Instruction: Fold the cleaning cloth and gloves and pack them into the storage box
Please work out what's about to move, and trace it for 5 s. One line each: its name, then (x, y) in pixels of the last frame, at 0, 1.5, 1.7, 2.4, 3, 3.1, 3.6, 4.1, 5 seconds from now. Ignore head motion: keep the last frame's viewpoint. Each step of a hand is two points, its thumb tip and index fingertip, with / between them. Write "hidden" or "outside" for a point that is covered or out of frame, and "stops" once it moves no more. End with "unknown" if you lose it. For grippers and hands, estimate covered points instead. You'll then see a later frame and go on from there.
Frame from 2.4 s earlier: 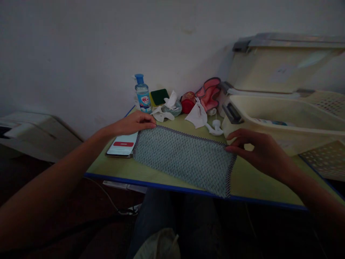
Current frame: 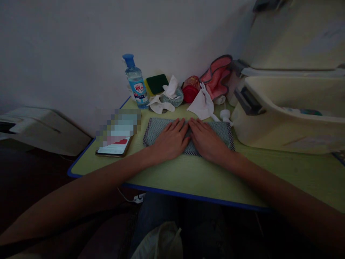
grey mesh cleaning cloth: (189, 137) (188, 140) (187, 138) (188, 141) (189, 143) (189, 143) (189, 144) (186, 142) (191, 139)
left hand: (188, 137)/(188, 123) (173, 132)/(170, 119) (172, 131)/(164, 116) (164, 133)/(156, 110) (163, 133)/(156, 112) (163, 133)/(155, 112) (152, 140)/(153, 118) (147, 135)/(151, 114) (187, 150)/(192, 154)
right hand: (193, 135)/(187, 123) (199, 147)/(201, 130) (199, 147)/(201, 130) (235, 165)/(233, 161) (242, 170)/(233, 169) (239, 172)/(230, 174) (232, 171)/(229, 174) (226, 179)/(217, 170) (215, 174)/(205, 160)

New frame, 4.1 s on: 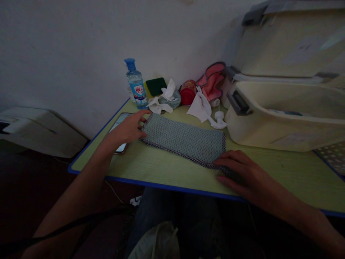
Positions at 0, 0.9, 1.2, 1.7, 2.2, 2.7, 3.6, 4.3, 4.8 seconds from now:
left hand: (146, 134)/(151, 113) (185, 147)/(189, 151) (184, 146)/(188, 149) (187, 152)/(191, 156) (189, 153)/(193, 158) (194, 156)/(191, 162) (192, 160)/(192, 162) (191, 153)/(193, 157) (191, 153)/(191, 157)
right hand: (220, 173)/(212, 166) (209, 168)/(201, 156) (212, 161)/(206, 149) (213, 160)/(206, 152) (215, 159)/(205, 153) (215, 159)/(206, 153) (220, 158)/(215, 144) (224, 155)/(222, 145) (221, 157)/(218, 152)

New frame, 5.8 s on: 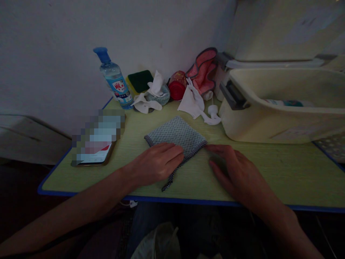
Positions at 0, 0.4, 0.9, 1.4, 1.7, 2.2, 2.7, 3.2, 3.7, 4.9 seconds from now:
grey mesh cleaning cloth: (176, 139) (176, 139) (177, 139) (176, 138) (175, 136) (174, 135) (177, 148) (175, 148) (174, 147) (172, 139)
left hand: (182, 158)/(178, 160) (181, 159)/(179, 162) (183, 166)/(179, 167) (182, 158)/(181, 164) (182, 160)/(181, 164) (184, 158)/(185, 159) (193, 148)/(189, 125) (193, 146)/(183, 121) (190, 144)/(183, 121) (192, 168)/(199, 143)
right hand: (214, 160)/(209, 151) (214, 160)/(209, 152) (214, 160)/(208, 151) (209, 162)/(202, 145) (204, 165)/(195, 146) (203, 163)/(196, 147) (204, 163)/(197, 146) (204, 163)/(197, 146) (205, 163)/(197, 146) (187, 121)/(182, 120)

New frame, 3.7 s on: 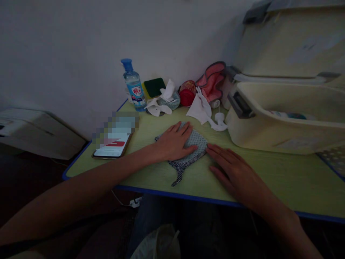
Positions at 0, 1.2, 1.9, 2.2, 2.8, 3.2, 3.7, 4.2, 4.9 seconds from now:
grey mesh cleaning cloth: (183, 149) (182, 141) (182, 140) (182, 139) (181, 141) (181, 141) (179, 144) (179, 144) (174, 132)
left hand: (197, 147)/(191, 126) (199, 169)/(206, 147) (200, 169)/(207, 148) (199, 169)/(207, 148) (198, 170)/(207, 150) (197, 171)/(208, 151) (197, 170)/(206, 155) (196, 170)/(200, 158) (199, 133)/(196, 126)
right hand: (211, 165)/(204, 149) (196, 126)/(192, 125) (192, 121)/(192, 120) (189, 122)/(185, 121) (185, 124)/(178, 117) (183, 123)/(181, 113) (180, 134)/(173, 134) (176, 143)/(169, 133) (198, 122)/(190, 125)

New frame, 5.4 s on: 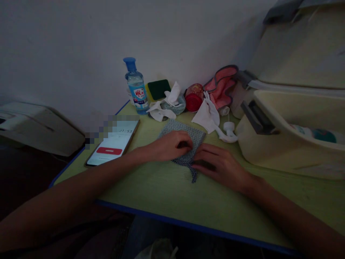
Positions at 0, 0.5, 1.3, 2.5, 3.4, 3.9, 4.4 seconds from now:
smartphone: (114, 142) (114, 142) (114, 142) (120, 132) (115, 134) stops
left hand: (187, 149)/(190, 151) (185, 152)/(184, 154) (183, 144)/(182, 148) (130, 132)/(121, 110) (184, 146)/(180, 149) (182, 142)/(174, 143) (183, 143)/(175, 144)
right hand: (193, 164)/(192, 164) (197, 155)/(194, 158) (198, 162)/(190, 163) (198, 161)/(190, 164) (198, 161)/(192, 162) (200, 160)/(192, 165) (195, 163)/(189, 165)

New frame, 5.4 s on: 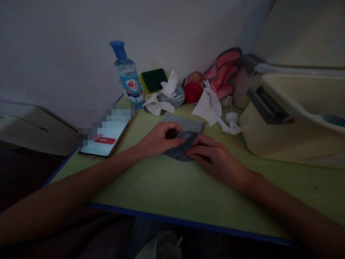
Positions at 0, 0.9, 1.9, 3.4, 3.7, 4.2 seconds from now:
left hand: (185, 140)/(180, 138) (180, 159)/(188, 160) (155, 142)/(158, 146) (165, 151)/(170, 156) (182, 165)/(172, 154) (181, 155)/(176, 152)
right hand: (190, 154)/(184, 157) (197, 154)/(194, 160) (196, 156)/(193, 157) (205, 161)/(202, 158) (206, 156)/(204, 157) (210, 151)/(205, 153)

